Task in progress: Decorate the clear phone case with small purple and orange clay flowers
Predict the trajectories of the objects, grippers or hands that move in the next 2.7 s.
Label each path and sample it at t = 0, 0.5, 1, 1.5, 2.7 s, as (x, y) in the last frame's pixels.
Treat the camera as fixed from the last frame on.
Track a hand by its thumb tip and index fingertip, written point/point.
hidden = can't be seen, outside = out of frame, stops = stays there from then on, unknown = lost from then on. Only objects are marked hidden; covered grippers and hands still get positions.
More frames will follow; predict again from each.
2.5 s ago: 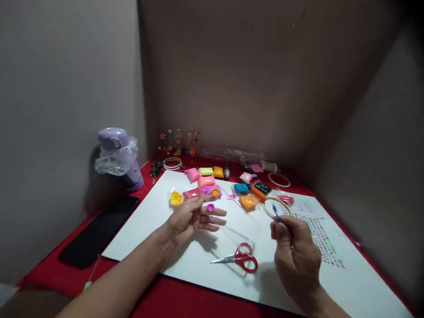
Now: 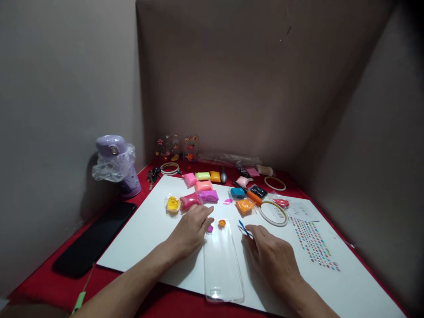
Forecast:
left hand: (212, 217)/(218, 212) (215, 218)/(219, 211) (214, 224)/(208, 230) (211, 214)/(201, 225) (206, 214)/(204, 223)
right hand: (250, 235)/(248, 234) (252, 237)/(248, 239) (246, 235)/(248, 236) (248, 230)/(256, 241) (250, 230)/(254, 237)

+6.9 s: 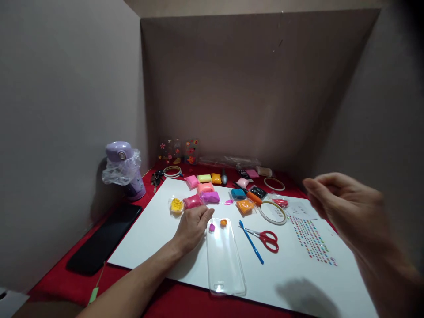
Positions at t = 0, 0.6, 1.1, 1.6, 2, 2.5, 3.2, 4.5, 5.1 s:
pale pink clay packet: (243, 183) (243, 183) (239, 180) (238, 176) (230, 191) (227, 218) (229, 232) (224, 231) (222, 228)
left hand: (213, 208)/(209, 223) (213, 210)/(205, 224) (212, 209)/(204, 224) (211, 208)/(203, 222) (213, 209)/(212, 211) (221, 225)/(224, 216) (221, 229)/(229, 213) (230, 232)/(225, 237) (229, 232)/(229, 232)
right hand: (310, 186)/(311, 193) (254, 179)/(251, 180) (237, 177)/(246, 178) (234, 174)/(239, 177) (228, 193)/(230, 187) (225, 226)/(228, 213) (233, 220)/(233, 224) (235, 223)/(236, 227) (235, 223)/(237, 234)

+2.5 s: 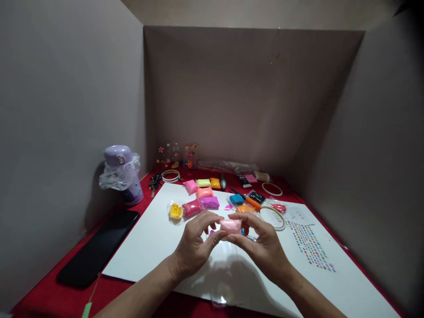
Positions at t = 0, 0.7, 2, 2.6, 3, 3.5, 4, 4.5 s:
red-handled scissors: (262, 242) (262, 242) (262, 242) (262, 242) (262, 242) (264, 239) (256, 248) (248, 258)
pale pink clay packet: (231, 226) (233, 240) (227, 239) (225, 236) (222, 232) (218, 227) (216, 224) (217, 224)
left hand: (224, 232)/(226, 223) (223, 236)/(231, 220) (232, 240)/(227, 245) (232, 240)/(231, 240) (228, 233)/(228, 234) (223, 225)/(223, 227) stops
right hand: (228, 234)/(230, 220) (236, 227)/(235, 232) (238, 231)/(238, 235) (237, 231)/(239, 242) (259, 215)/(253, 219) (278, 245)/(272, 246) (250, 253)/(250, 244) (248, 265)/(252, 261)

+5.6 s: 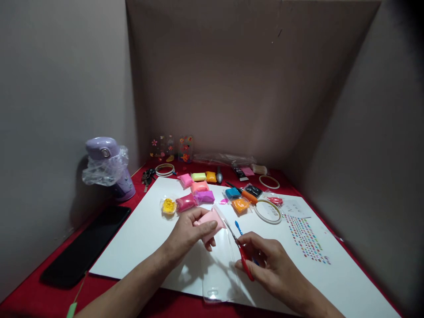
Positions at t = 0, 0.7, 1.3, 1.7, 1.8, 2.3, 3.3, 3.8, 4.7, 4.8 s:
red-handled scissors: (242, 253) (241, 251) (242, 252) (241, 253) (241, 253) (240, 253) (259, 229) stops
pale pink clay packet: (210, 223) (210, 222) (211, 227) (214, 230) (214, 230) (215, 236) (204, 214) (199, 211) stops
clear plastic wrapper strip: hidden hidden hidden hidden hidden hidden hidden hidden (242, 217) (259, 207)
left hand: (219, 221)/(218, 223) (218, 220)/(217, 223) (222, 225)/(221, 229) (226, 232)/(222, 234) (226, 232)/(222, 235) (227, 237)/(223, 240) (211, 211)/(211, 219) (205, 206)/(205, 214) stops
right hand: (240, 260)/(240, 256) (243, 260)/(242, 259) (244, 261)/(241, 259) (241, 260)/(240, 257) (241, 260)/(239, 257) (241, 260)/(237, 253) (264, 233)/(258, 233) (254, 234)/(244, 233) (245, 217)/(243, 217) (263, 209)/(261, 208)

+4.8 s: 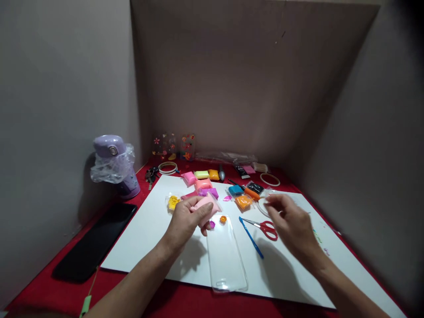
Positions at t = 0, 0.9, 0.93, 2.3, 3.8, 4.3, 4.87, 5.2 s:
pale pink clay packet: (206, 206) (210, 210) (211, 210) (228, 232) stops
clear plastic wrapper strip: (264, 202) (299, 196) (299, 197) hidden hidden hidden hidden hidden
left hand: (215, 202)/(214, 209) (220, 207)/(218, 215) (220, 208)/(218, 215) (238, 232)/(236, 232) stops
right hand: (269, 204)/(267, 203) (305, 195)/(300, 195) (305, 194)/(301, 194) (241, 233)/(242, 241) (241, 234)/(241, 243) stops

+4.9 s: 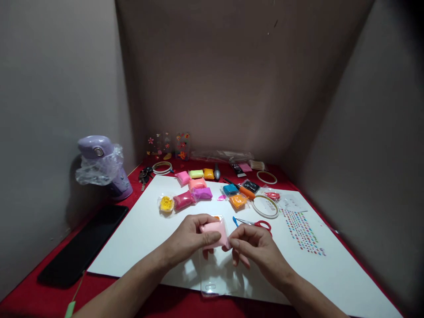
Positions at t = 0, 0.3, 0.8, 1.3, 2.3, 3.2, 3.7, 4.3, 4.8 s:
pale pink clay packet: (215, 233) (215, 233) (215, 233) (215, 234) (222, 243) (225, 231) (237, 217) stops
left hand: (225, 235)/(224, 234) (225, 235)/(224, 234) (225, 235)/(224, 233) (225, 236)/(223, 235) (224, 238)/(228, 233) (232, 237)/(232, 227) (234, 225)/(237, 219) (237, 237)/(240, 243) (238, 242)/(240, 246)
right hand: (228, 238)/(230, 246) (229, 239)/(229, 247) (228, 240)/(230, 247) (227, 238)/(229, 247) (231, 247)/(236, 257) (235, 242)/(233, 251) (243, 229)/(245, 239) (243, 236)/(245, 247) (244, 238)/(246, 248)

